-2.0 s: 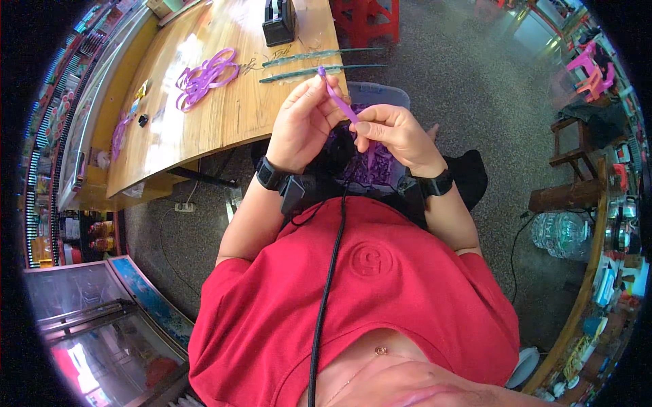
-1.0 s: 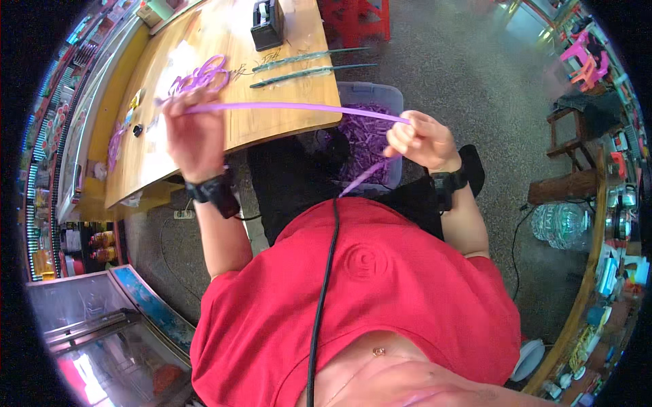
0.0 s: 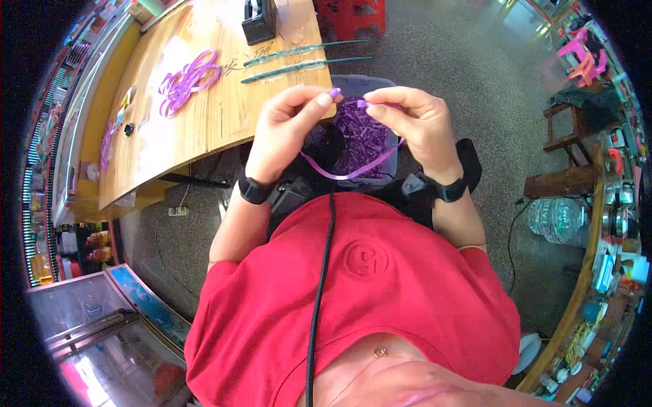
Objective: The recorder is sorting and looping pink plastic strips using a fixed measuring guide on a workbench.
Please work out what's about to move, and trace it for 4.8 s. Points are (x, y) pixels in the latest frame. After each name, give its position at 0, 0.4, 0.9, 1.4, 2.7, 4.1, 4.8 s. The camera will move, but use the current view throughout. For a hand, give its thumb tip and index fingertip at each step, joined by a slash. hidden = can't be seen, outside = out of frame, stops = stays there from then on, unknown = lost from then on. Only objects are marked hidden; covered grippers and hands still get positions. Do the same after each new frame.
pink-purple plastic strip: (344, 177) (347, 160) (352, 167) (349, 151) (402, 69) (342, 61) (345, 102)
left hand: (326, 100)/(333, 98) (339, 109)/(342, 103) (343, 109)/(345, 104) (343, 110)/(341, 106) (343, 39)/(337, 42) (335, 48)/(338, 41) (334, 45)/(337, 39)
right hand: (375, 111)/(370, 98) (367, 102)/(366, 95) (367, 102)/(366, 97) (362, 105)/(363, 98) (385, 48)/(383, 55) (341, 68)/(339, 64) (351, 147)/(350, 152)

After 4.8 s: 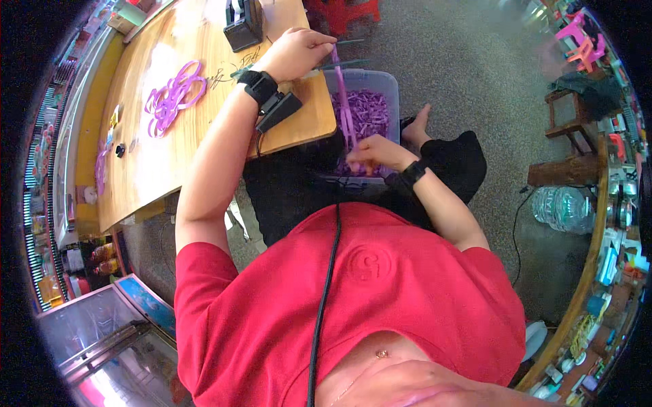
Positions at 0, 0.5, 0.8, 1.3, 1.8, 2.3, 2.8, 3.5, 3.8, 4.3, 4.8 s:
pink-purple plastic strip: (344, 107) (347, 104) (347, 104) (352, 114) (353, 120) (354, 122) (358, 124) (335, 33) (335, 31) (341, 51) (339, 60)
left hand: (330, 46)/(332, 39) (329, 51)/(332, 42) (353, 137)/(360, 134) (366, 167)/(364, 169) (370, 178)/(363, 185) (371, 178)/(365, 186) (374, 210)/(368, 205) (310, 2)/outside (320, 10)/(325, 8) (335, 42)/(332, 40) (332, 44)/(325, 44)
right hand: (353, 152)/(352, 157) (358, 160)/(356, 164) (362, 179)/(363, 188) (367, 188)/(365, 196) (346, 99)/(340, 106) (340, 82)/(334, 85) (341, 87)/(339, 95) (338, 17)/(343, 6) (328, 16)/(331, 16) (337, 41)/(336, 51) (344, 75)/(340, 78)

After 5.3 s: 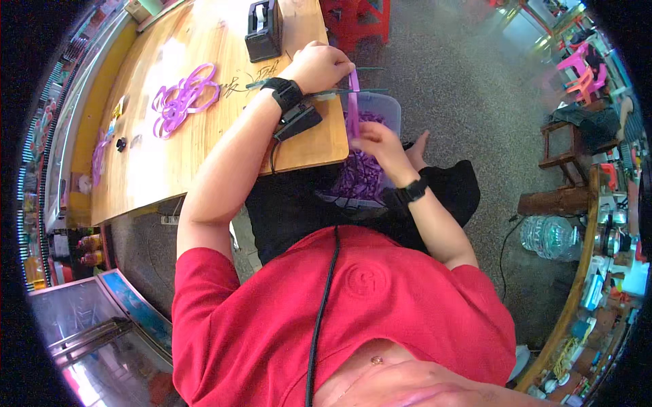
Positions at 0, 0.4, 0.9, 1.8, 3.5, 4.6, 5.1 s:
pink-purple plastic strip: (354, 102) (361, 111) (361, 84) (356, 76) (352, 81) (364, 79) (360, 78)
small piece of clear tape: hidden hidden hidden hidden hidden (265, 15) (279, 42)
left hand: (349, 66)/(342, 64) (350, 65)/(343, 64) (348, 63)/(343, 62) (351, 67)/(345, 68) (357, 90)/(351, 106) (368, 95)/(361, 113) (380, 93)/(371, 113)
right hand: (356, 142)/(354, 126) (368, 163)/(365, 160) (378, 91)/(372, 72) (360, 59)/(352, 58) (357, 68)/(354, 75) (269, 19)/(275, 22) (278, 42)/(286, 48)

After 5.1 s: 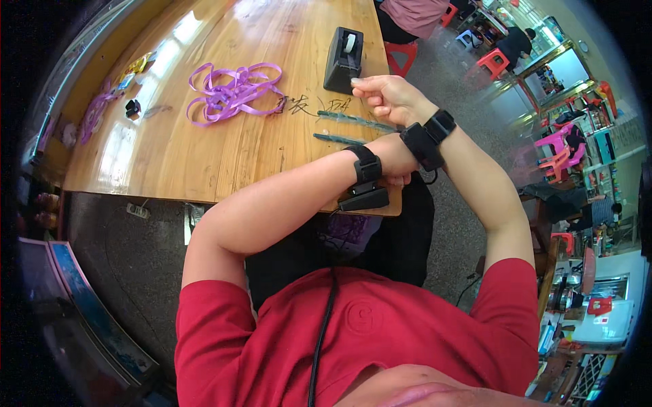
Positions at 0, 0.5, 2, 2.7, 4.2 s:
small piece of clear tape: (354, 81) (407, 104) hidden hidden hidden
left hand: (424, 163)/(411, 177) (413, 164)/(405, 173) (414, 162)/(405, 169) (413, 163)/(404, 165) (413, 163)/(404, 163)
right hand: (355, 81)/(358, 89) (409, 110)/(407, 117) (408, 142)/(405, 141) (416, 142)/(398, 139) (419, 130)/(395, 143)

